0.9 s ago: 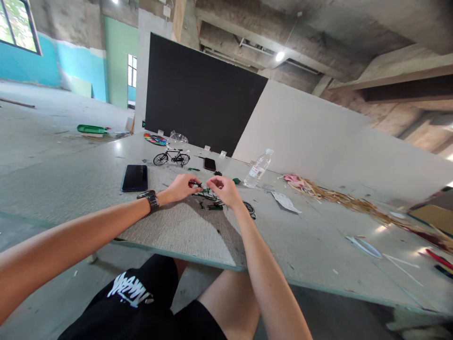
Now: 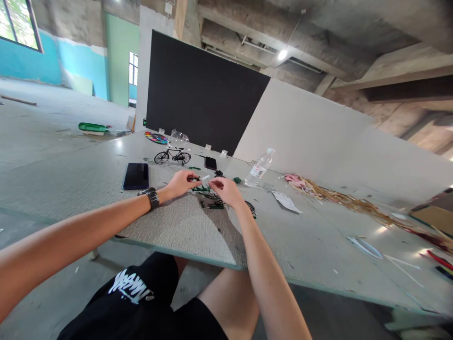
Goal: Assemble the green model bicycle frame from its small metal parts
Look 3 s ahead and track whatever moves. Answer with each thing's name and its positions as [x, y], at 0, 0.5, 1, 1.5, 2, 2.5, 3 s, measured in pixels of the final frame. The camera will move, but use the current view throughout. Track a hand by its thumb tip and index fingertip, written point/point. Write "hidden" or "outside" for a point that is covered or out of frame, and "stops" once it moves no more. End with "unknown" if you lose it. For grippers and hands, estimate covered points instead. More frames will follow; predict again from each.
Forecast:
right hand: [208, 185]/[208, 186] [215, 189]/[212, 189] [208, 184]/[207, 186] [208, 189]/[206, 189] [205, 193]/[208, 197] stops

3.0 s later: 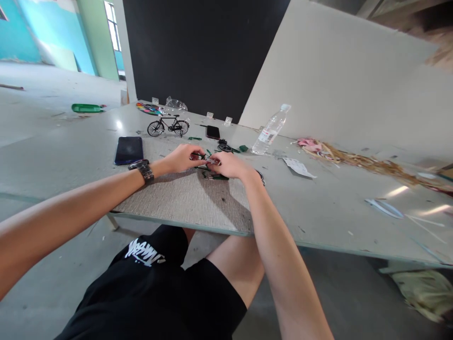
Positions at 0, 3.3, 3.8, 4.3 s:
left hand: [206, 161]/[203, 160] [204, 146]/[198, 151] [205, 147]/[199, 150] unknown
right hand: [207, 165]/[211, 169] [192, 168]/[193, 166] [219, 159]/[217, 157] [213, 154]/[214, 149]

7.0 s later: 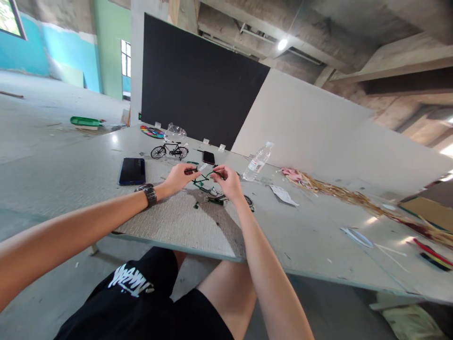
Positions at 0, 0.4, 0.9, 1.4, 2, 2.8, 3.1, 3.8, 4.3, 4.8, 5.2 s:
left hand: [203, 172]/[191, 178] [203, 173]/[192, 179] [201, 171]/[196, 178] [202, 171]/[196, 178] [202, 172]/[197, 174] [201, 172]/[195, 173] [202, 173]/[197, 173] [201, 171]/[196, 171] [202, 173]/[199, 171] [202, 174]/[197, 173] [203, 174]/[203, 169]
right hand: [210, 173]/[214, 172] [214, 169]/[215, 168] [207, 172]/[205, 172] [206, 173]/[205, 172] [203, 172]/[206, 171] [205, 170]/[208, 171] [206, 171]/[209, 172] [199, 177]/[203, 170] [202, 176]/[202, 170] [199, 174]/[201, 173] [201, 173]/[203, 169]

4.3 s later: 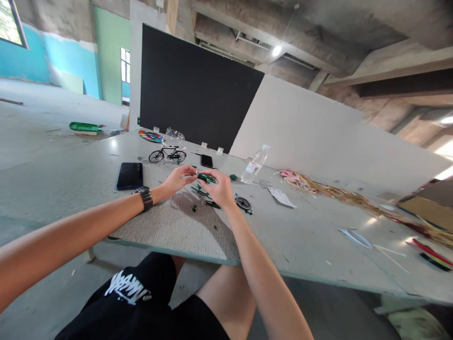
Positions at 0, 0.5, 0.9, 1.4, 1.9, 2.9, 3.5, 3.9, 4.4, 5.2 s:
green model bicycle frame: [204, 178] [203, 177] [206, 175] [203, 174] [204, 172] [190, 172] [190, 173] [190, 174] [192, 174] [194, 179]
left hand: [200, 177]/[197, 175] [200, 178]/[195, 176] [200, 177]/[200, 172] [200, 176]/[203, 173] [196, 173]/[194, 166] [193, 173]/[188, 168] [193, 175]/[188, 169] [193, 175]/[189, 170] [194, 177]/[191, 173] [198, 183]/[195, 180]
right hand: [199, 179]/[199, 174] [196, 177]/[199, 176] [198, 176]/[200, 173] [200, 179]/[206, 172] [203, 175]/[204, 172] [216, 188]/[214, 186] [211, 193]/[211, 192] [210, 193]/[210, 192] [207, 194]/[207, 194] [205, 194]/[205, 194]

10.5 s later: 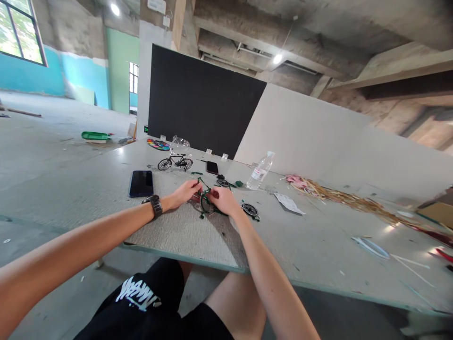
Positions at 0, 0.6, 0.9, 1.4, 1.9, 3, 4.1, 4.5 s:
right hand: [206, 194]/[210, 199] [215, 203]/[216, 197] [216, 201]/[218, 194] [215, 192]/[218, 193] [214, 190]/[210, 191] [209, 192]/[212, 193] [205, 193]/[202, 190] [202, 196]/[201, 189]

